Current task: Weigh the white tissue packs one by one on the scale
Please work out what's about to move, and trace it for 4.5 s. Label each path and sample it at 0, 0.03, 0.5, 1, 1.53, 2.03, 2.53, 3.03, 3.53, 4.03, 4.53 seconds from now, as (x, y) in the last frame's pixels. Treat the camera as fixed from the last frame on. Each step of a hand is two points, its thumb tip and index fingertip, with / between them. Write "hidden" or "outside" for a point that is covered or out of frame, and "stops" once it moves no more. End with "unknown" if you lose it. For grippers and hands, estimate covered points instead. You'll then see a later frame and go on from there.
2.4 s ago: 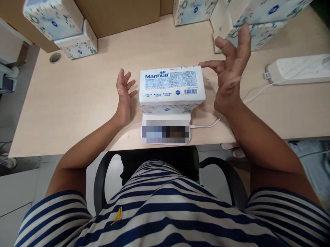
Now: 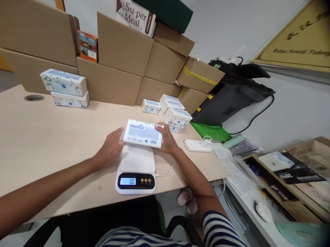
white Manhua tissue pack: (143, 134) (144, 127) (149, 97) (148, 100) (153, 100) stops
white Manhua tissue pack: (63, 82) (63, 82) (63, 82) (63, 82) (71, 91) (70, 94) (141, 124) (144, 146) stops
left hand: (124, 137)/(122, 124) (124, 137)/(122, 124) (114, 128)/(109, 119) (115, 130)/(110, 121) (118, 133)/(115, 126) (118, 133)/(116, 127) (122, 130)/(118, 123) (127, 137)/(127, 128) (130, 139)/(129, 135) (128, 136)/(128, 132) (126, 131)/(124, 127)
right hand: (147, 148)/(151, 124) (147, 143)/(151, 120) (152, 100)/(155, 91) (150, 103)/(151, 96) (79, 96)/(81, 83) (76, 102)/(82, 90) (146, 145)/(157, 123) (150, 161)/(156, 139) (155, 168)/(159, 140) (153, 170)/(166, 129) (174, 158)/(177, 130)

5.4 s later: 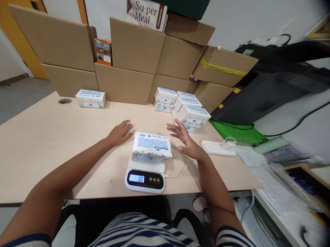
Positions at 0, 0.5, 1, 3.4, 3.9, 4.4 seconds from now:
white Manhua tissue pack: (152, 148) (150, 145) (164, 115) (169, 113) stops
left hand: (132, 132)/(132, 127) (132, 133)/(133, 127) (132, 129)/(132, 125) (114, 124)/(120, 119) (111, 125)/(120, 124) (120, 127)/(122, 125)
right hand: (176, 151)/(172, 118) (146, 152)/(131, 125) (155, 120)/(153, 106) (189, 127)/(181, 122) (185, 134)/(181, 134) (178, 140)/(173, 135)

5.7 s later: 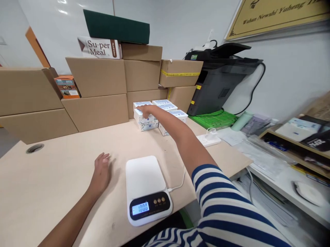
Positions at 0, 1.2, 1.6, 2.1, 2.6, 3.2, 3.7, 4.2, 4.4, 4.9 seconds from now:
white Manhua tissue pack: (145, 115) (153, 115) stops
white digital kitchen scale: (147, 189) (150, 186) (157, 174) (156, 171) stops
left hand: (104, 158)/(109, 154) (130, 178)/(127, 160) (141, 173)/(133, 155) (139, 166)/(137, 152) (138, 166)/(136, 153) (142, 165)/(139, 155) (136, 161)/(136, 154) (137, 162)/(138, 153) stops
right hand: (147, 120)/(135, 108) (160, 187)/(148, 150) (162, 171)/(154, 144) (164, 168)/(156, 144) (158, 159)/(155, 145) (157, 165)/(155, 144) (154, 202)/(141, 186) (155, 188)/(143, 159) (155, 189)/(142, 170) (156, 183)/(142, 169)

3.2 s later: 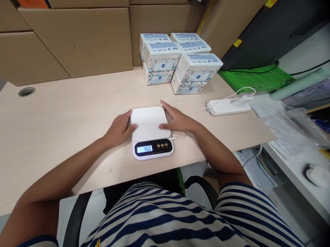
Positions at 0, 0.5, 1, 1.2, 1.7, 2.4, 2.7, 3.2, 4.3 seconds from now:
white Manhua tissue pack: (162, 56) (162, 56) (162, 56) (162, 56) (162, 56) (162, 56) (156, 60) (155, 65) (159, 109)
left hand: (138, 124)/(137, 113) (131, 120)/(133, 111) (132, 121)/(135, 111) (132, 121)/(136, 110) (133, 121)/(136, 111) (132, 120)/(134, 112) (130, 120)/(133, 112) (122, 113)/(134, 114) unknown
right hand: (156, 126)/(158, 102) (146, 161)/(135, 143) (149, 148)/(140, 117) (148, 149)/(138, 129) (150, 144)/(138, 128) (148, 123)/(144, 110) (154, 71)/(154, 42) (146, 79)/(150, 51) (208, 86)/(193, 65)

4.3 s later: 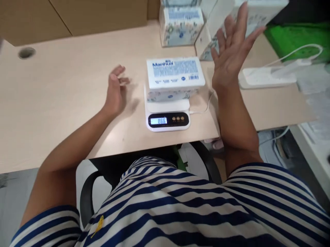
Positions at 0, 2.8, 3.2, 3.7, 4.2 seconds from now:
white Manhua tissue pack: (181, 27) (181, 27) (181, 27) (181, 27) (166, 30)
white Manhua tissue pack: (175, 78) (136, 46) (79, 55) (60, 55) (47, 41)
right hand: (256, 36)/(237, 4) (140, 64)/(132, 23) (82, 65)/(72, 41) (79, 68)/(55, 44) (167, 50)/(163, 25)

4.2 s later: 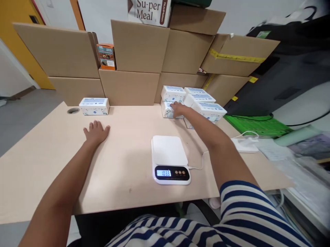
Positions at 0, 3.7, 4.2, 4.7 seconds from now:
white Manhua tissue pack: (171, 110) (178, 141) (178, 141) (180, 146)
right hand: (172, 119)/(168, 106) (226, 130)/(202, 117) (219, 130)/(200, 117) (208, 150)/(193, 127)

